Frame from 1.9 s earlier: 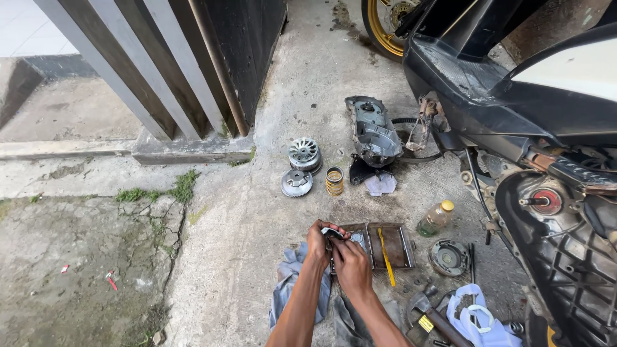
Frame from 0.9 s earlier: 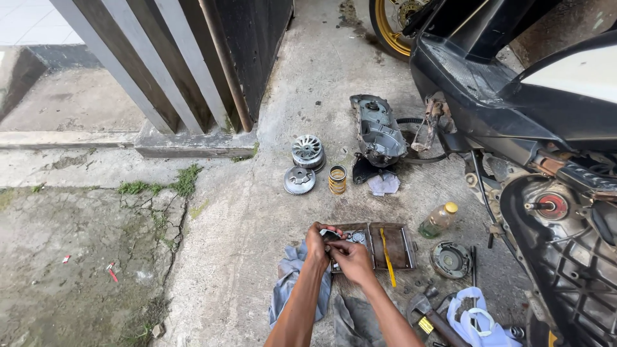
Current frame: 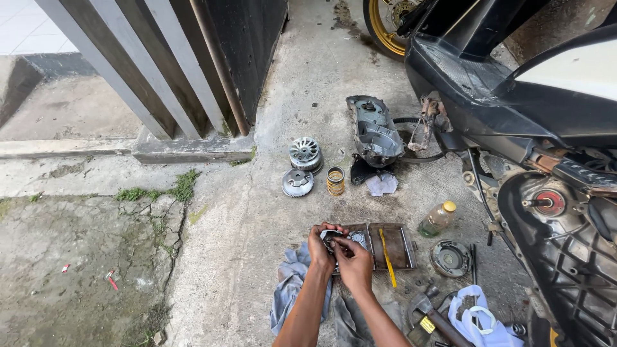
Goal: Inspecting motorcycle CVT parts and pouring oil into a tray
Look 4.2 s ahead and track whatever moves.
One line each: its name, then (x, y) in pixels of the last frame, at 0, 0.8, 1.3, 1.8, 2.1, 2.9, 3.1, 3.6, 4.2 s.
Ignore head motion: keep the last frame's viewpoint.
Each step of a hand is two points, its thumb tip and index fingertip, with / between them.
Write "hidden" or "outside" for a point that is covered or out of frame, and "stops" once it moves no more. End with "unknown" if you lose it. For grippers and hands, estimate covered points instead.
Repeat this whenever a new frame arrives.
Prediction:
left hand: (321, 227)/(329, 228) (324, 228)/(329, 230) (324, 227)/(332, 230) (325, 228)/(333, 230) (319, 227)/(326, 227) (352, 231)/(354, 232) (350, 233)/(356, 235) (323, 212)/(336, 217) (325, 216)/(339, 227)
right hand: (334, 248)/(334, 242) (334, 246)/(336, 249) (336, 241)/(338, 240) (337, 245)/(340, 242) (338, 248)/(339, 245) (360, 231)/(359, 229) (361, 232)/(358, 229) (358, 231)/(355, 227) (343, 239)/(348, 239)

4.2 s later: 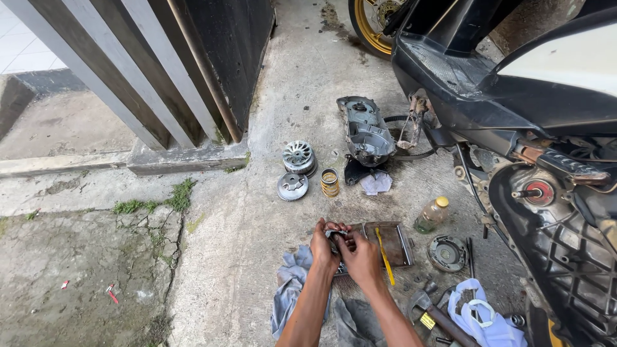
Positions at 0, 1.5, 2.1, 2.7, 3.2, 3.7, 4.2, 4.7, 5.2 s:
small round metal CVT collar: (335, 239) (333, 240) (332, 242) (325, 239) (319, 237) (323, 242) stops
left hand: (320, 218)/(336, 229) (319, 222)/(334, 230) (316, 226)/(329, 232) (311, 222)/(321, 226) (309, 221)/(316, 226) (319, 221)/(329, 220) (338, 237)/(339, 236) (300, 218)/(322, 232) (334, 231)/(338, 228)
right hand: (339, 240)/(345, 240) (333, 246)/(335, 229) (333, 241)/(335, 225) (340, 241)/(341, 237) (332, 254)/(323, 243) (340, 243)/(341, 237) (345, 249)/(343, 232) (345, 238)/(343, 234) (342, 242)/(342, 237)

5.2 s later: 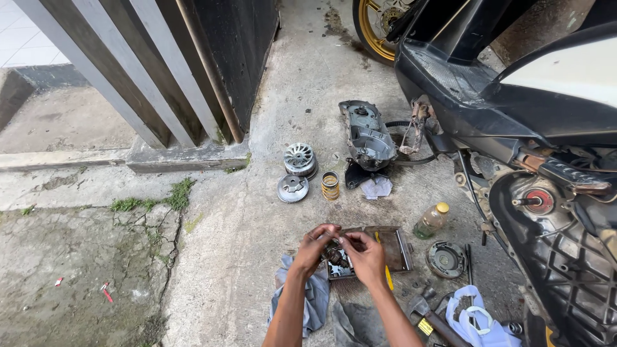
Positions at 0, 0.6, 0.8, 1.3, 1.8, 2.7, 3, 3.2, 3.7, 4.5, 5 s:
left hand: (334, 231)/(339, 228) (335, 235)/(336, 230) (333, 231)/(330, 224) (300, 217)/(319, 225) (310, 217)/(324, 227) (313, 223)/(323, 229) (315, 222)/(328, 229) (313, 223)/(325, 229) (314, 221)/(327, 226) (314, 226)/(326, 231) (318, 226)/(331, 228)
right hand: (343, 243)/(343, 237) (338, 241)/(336, 232) (341, 238)/(339, 230) (329, 253)/(325, 241) (333, 258)/(324, 240) (322, 252)/(316, 244) (327, 253)/(324, 240) (326, 252)/(321, 240) (332, 250)/(329, 236) (331, 251)/(327, 239) (336, 249)/(332, 239)

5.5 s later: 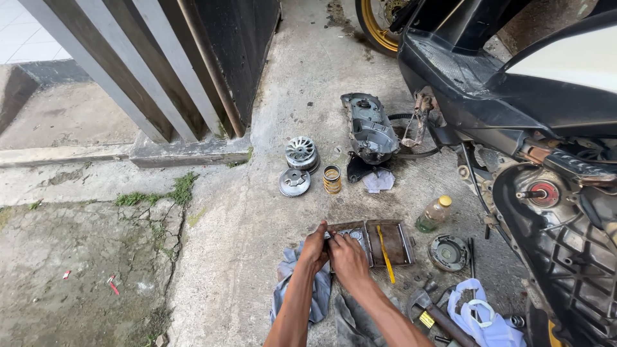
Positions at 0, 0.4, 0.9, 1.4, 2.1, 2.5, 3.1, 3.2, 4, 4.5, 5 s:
left hand: (324, 223)/(334, 233) (322, 225)/(333, 239) (321, 225)/(330, 238) (321, 227)/(332, 238) (313, 221)/(327, 224) (307, 219)/(317, 224) (315, 220)/(322, 227) (309, 222)/(316, 228) (316, 224)/(328, 225) (321, 226)/(330, 228) (310, 226)/(321, 228)
right hand: (338, 250)/(333, 240) (339, 252)/(334, 245) (339, 251)/(332, 244) (331, 248)/(327, 245) (345, 240)/(342, 229) (327, 250)/(321, 234) (326, 252)/(322, 239) (318, 252)/(312, 246) (330, 245)/(336, 242) (332, 241)/(335, 230) (332, 243)/(337, 240)

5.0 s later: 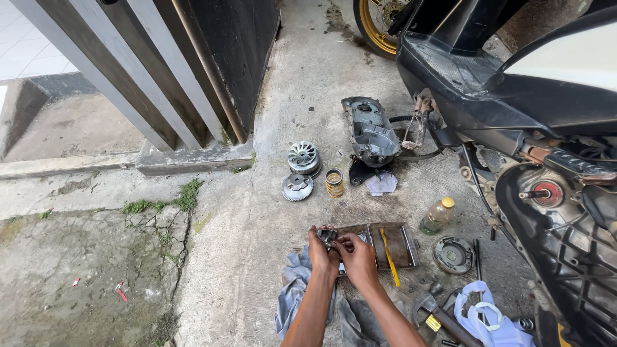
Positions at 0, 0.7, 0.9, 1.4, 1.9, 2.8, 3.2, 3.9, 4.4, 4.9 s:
left hand: (311, 227)/(323, 229) (308, 226)/(320, 229) (311, 228)/(323, 231) (317, 227)/(330, 228) (311, 231)/(327, 233) (315, 228)/(325, 230) (317, 228)/(326, 232) (321, 228)/(331, 230) (326, 222)/(332, 225) (323, 228)/(327, 229)

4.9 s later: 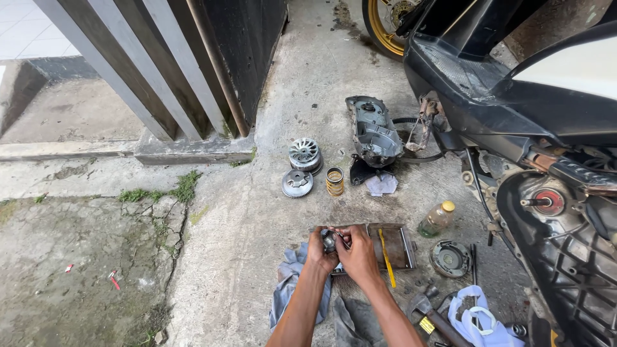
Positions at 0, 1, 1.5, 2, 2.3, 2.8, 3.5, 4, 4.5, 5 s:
small round metal CVT collar: (330, 240) (327, 241) (330, 242) (327, 241) (323, 239) (322, 234) (321, 236) (317, 236) (320, 233) (326, 235)
left hand: (325, 227)/(330, 228) (315, 226)/(325, 226) (322, 227)/(328, 232) (319, 224)/(325, 230) (315, 220)/(322, 228) (306, 217)/(322, 223) (301, 222)/(322, 226) (299, 223)/(318, 224) (302, 216)/(323, 224) (307, 217)/(327, 224)
right hand: (334, 237)/(341, 236) (335, 243)/(339, 235) (332, 244)/(345, 246) (329, 241)/(344, 241) (326, 247)/(340, 247) (338, 247)/(331, 234) (326, 252)/(320, 245) (324, 247)/(320, 239) (333, 247)/(329, 234) (339, 248)/(331, 232)

